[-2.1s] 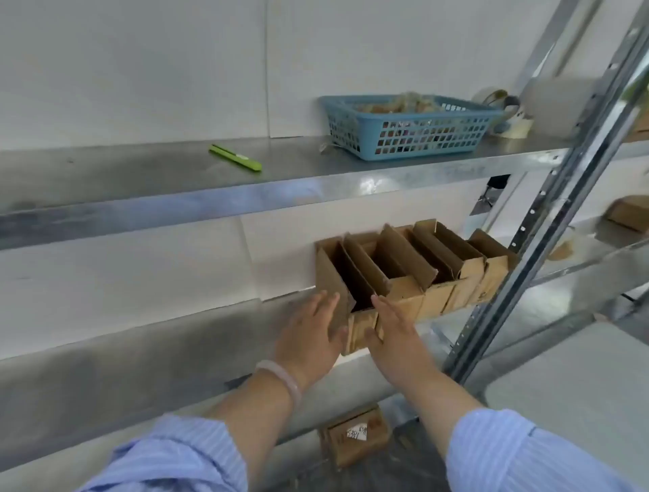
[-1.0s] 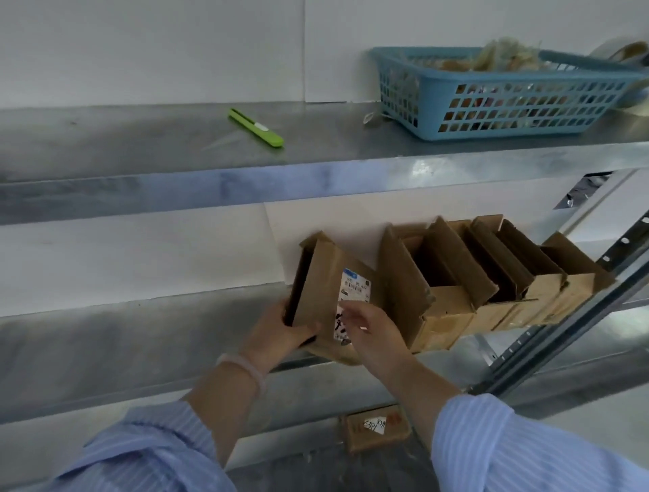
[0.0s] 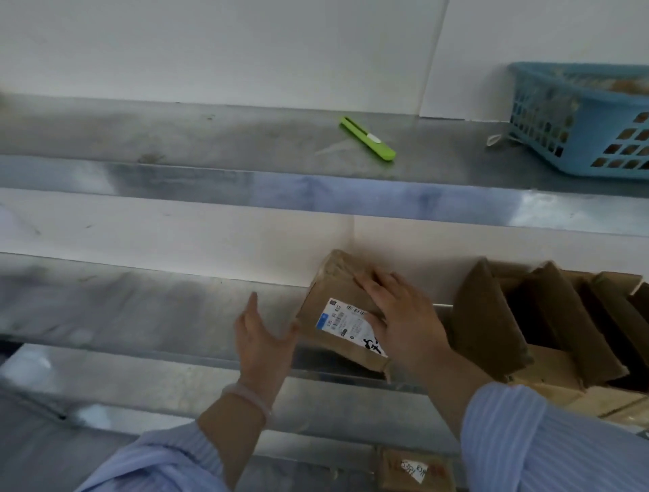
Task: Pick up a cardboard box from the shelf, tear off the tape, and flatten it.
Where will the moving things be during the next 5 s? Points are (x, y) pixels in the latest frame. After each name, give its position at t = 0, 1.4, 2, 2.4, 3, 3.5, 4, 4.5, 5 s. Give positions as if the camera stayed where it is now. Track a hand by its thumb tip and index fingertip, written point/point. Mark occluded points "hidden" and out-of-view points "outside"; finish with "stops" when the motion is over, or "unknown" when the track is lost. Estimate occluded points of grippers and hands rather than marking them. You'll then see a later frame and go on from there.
small cardboard box with white label: (350, 314) (337, 322) (333, 315) (333, 312) (333, 310) (333, 313) (331, 312) stops
left hand: (297, 318)/(255, 293) (290, 320)/(290, 315) (291, 310)/(290, 314) (288, 310)/(290, 320) (294, 307)/(295, 312) (282, 300)/(278, 303) (291, 299)/(288, 288) (267, 274)/(265, 277) (289, 291)/(296, 276)
right hand: (361, 311)/(360, 268) (333, 337)/(320, 295) (329, 329)/(322, 292) (332, 326)/(326, 294) (332, 324)/(326, 292) (333, 326)/(326, 295) (326, 325)/(324, 299) (324, 322)/(320, 303) (321, 321)/(320, 302)

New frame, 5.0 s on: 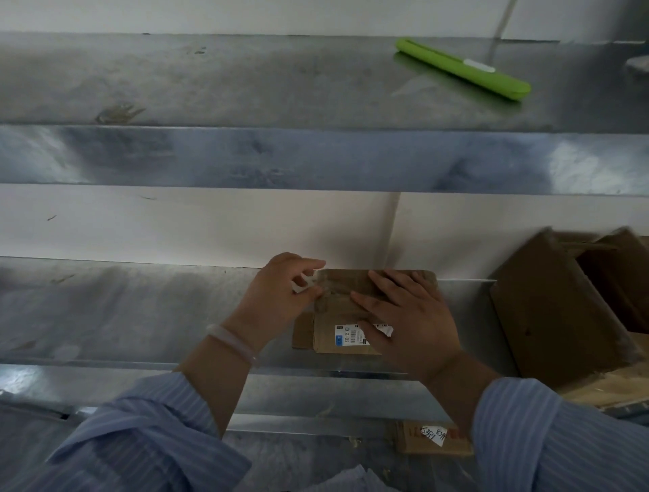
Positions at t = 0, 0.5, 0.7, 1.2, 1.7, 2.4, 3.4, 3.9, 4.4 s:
small cardboard box with white label: (370, 311) (369, 314) (368, 313) (369, 313) (369, 313) (368, 314) (376, 308) (383, 307) (385, 309)
left hand: (320, 285)/(325, 266) (300, 269)/(301, 273) (313, 270)/(315, 273) (312, 270)/(318, 271) (311, 269)/(318, 266) (310, 296)/(308, 290) (379, 289)/(384, 254) (397, 297)/(387, 272) (399, 298)/(387, 275)
right hand: (363, 319)/(357, 295) (360, 320)/(356, 299) (360, 313)/(356, 297) (361, 306)/(355, 277) (361, 308)/(357, 283) (361, 308)/(358, 284) (388, 306)/(400, 279) (428, 320)/(426, 309) (432, 325)/(427, 325)

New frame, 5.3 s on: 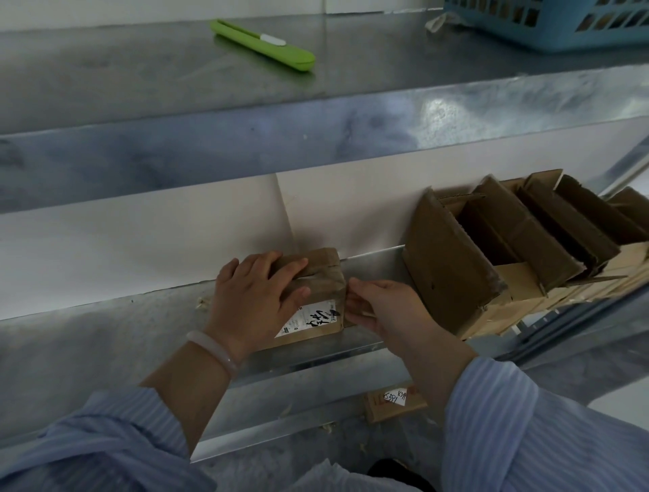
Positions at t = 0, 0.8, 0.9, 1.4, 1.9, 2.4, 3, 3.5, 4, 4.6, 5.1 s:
small cardboard box with white label: (292, 300) (291, 302) (291, 302) (292, 301) (291, 301) (291, 301) (294, 319) (291, 318) (291, 318) (290, 315) (289, 312)
left hand: (304, 286)/(297, 264) (305, 288)/(296, 266) (304, 287)/(297, 265) (304, 288)/(295, 268) (303, 289)/(295, 268) (304, 290)/(297, 270) (296, 316)/(296, 273) (296, 314)/(296, 270) (296, 316)/(297, 273) (301, 310)/(297, 267) (304, 306)/(297, 266)
right hand: (348, 281)/(345, 290) (343, 285)/(343, 296) (343, 286)/(343, 296) (348, 286)/(345, 288) (343, 292)/(342, 298) (358, 266)/(349, 270) (344, 298)/(331, 278) (344, 291)/(330, 282) (349, 286)/(340, 280) (350, 273)/(345, 271) (350, 277)/(346, 280)

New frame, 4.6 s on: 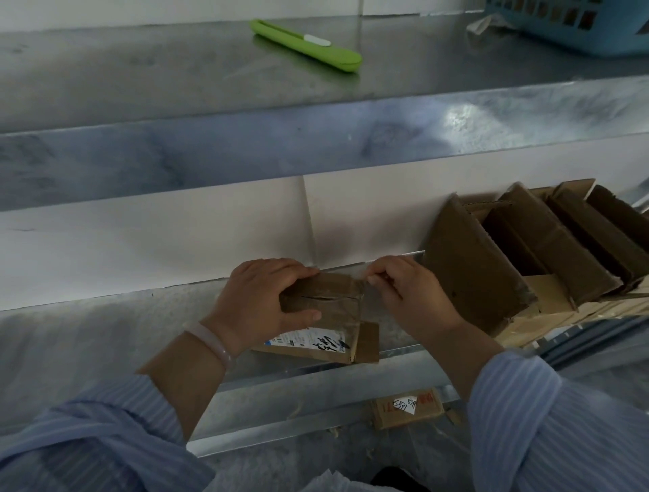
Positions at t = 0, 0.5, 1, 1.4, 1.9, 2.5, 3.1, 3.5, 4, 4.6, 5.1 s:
small cardboard box with white label: (309, 317) (309, 313) (309, 309) (310, 306) (310, 307) (311, 307) (310, 306) (306, 301) stops
strip of clear packing tape: (362, 282) (365, 282) (365, 282) (360, 284) (360, 285) (360, 278) (359, 278) (375, 246) (349, 264) (355, 268) (364, 259)
left hand: (321, 312)/(317, 268) (325, 308)/(318, 268) (325, 300)/(317, 264) (326, 297)/(316, 259) (327, 297)/(316, 260) (327, 298)/(316, 261) (327, 295)/(315, 260) (322, 288)/(307, 252) stops
right hand: (372, 277)/(366, 275) (372, 281)/(367, 283) (374, 282)/(366, 279) (361, 295)/(360, 297) (364, 307)/(355, 300) (361, 283)/(357, 284) (363, 280)/(367, 292) (377, 249)/(375, 258) (342, 258)/(354, 265) (367, 269)/(357, 265) (367, 252)/(369, 250)

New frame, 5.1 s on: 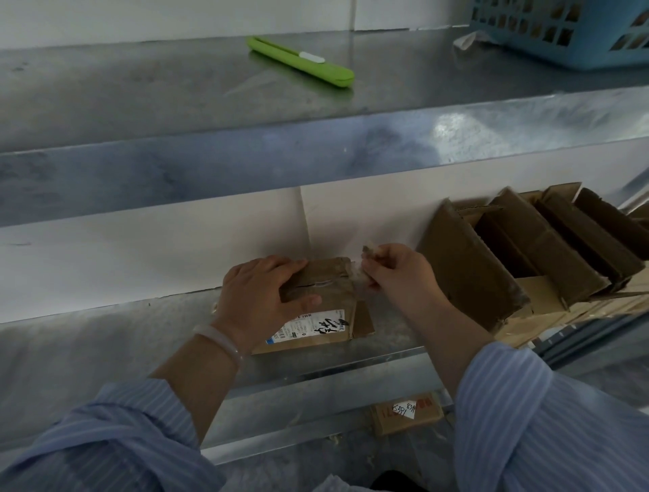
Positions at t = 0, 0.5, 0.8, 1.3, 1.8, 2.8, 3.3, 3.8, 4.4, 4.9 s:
small cardboard box with white label: (305, 304) (304, 304) (304, 304) (303, 304) (295, 304) (275, 311) (269, 311) stops
strip of clear packing tape: (360, 265) (351, 264) (357, 256) (369, 269) (377, 266) (350, 282) stops
left hand: (319, 294)/(305, 259) (318, 295)/(305, 259) (319, 294)/(305, 258) (315, 293)/(300, 258) (274, 283)/(249, 250) (207, 315)/(213, 318) (215, 288)/(221, 287) (227, 290)/(227, 289) (214, 299)/(218, 284) (224, 289)/(228, 277)
right hand: (363, 257)/(365, 256) (354, 261)/(350, 251) (356, 255)/(355, 250) (379, 266)/(382, 253) (387, 264)/(378, 253) (260, 332)/(242, 277) (228, 290)/(230, 275) (218, 292)/(226, 288) (261, 252)/(260, 254) (259, 283)/(257, 281)

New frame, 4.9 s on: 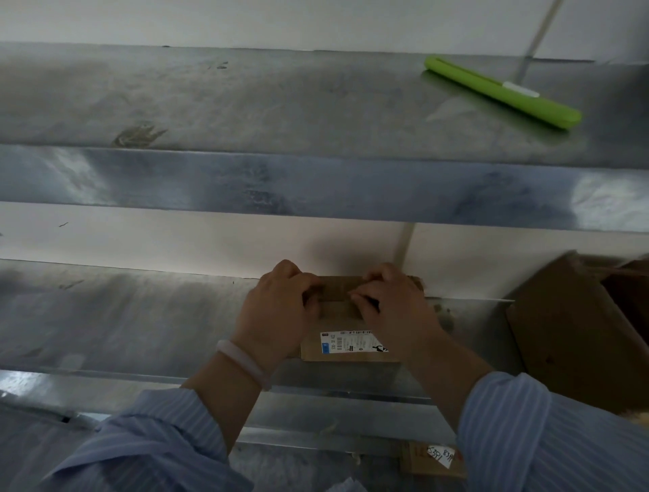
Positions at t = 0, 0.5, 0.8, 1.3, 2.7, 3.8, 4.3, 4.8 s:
small cardboard box with white label: (353, 320) (354, 322) (360, 321) (361, 323) (368, 323) stops
left hand: (316, 291)/(319, 280) (333, 298)/(335, 274) (333, 296)/(338, 272) (342, 296)/(355, 278) (350, 303)/(357, 279) stops
right hand: (350, 293)/(347, 291) (360, 285)/(367, 292) (392, 264)/(397, 269) (379, 305)/(390, 304) (426, 306)/(421, 311) (428, 315)/(423, 314) (424, 319)/(423, 317) (426, 333)/(432, 327)

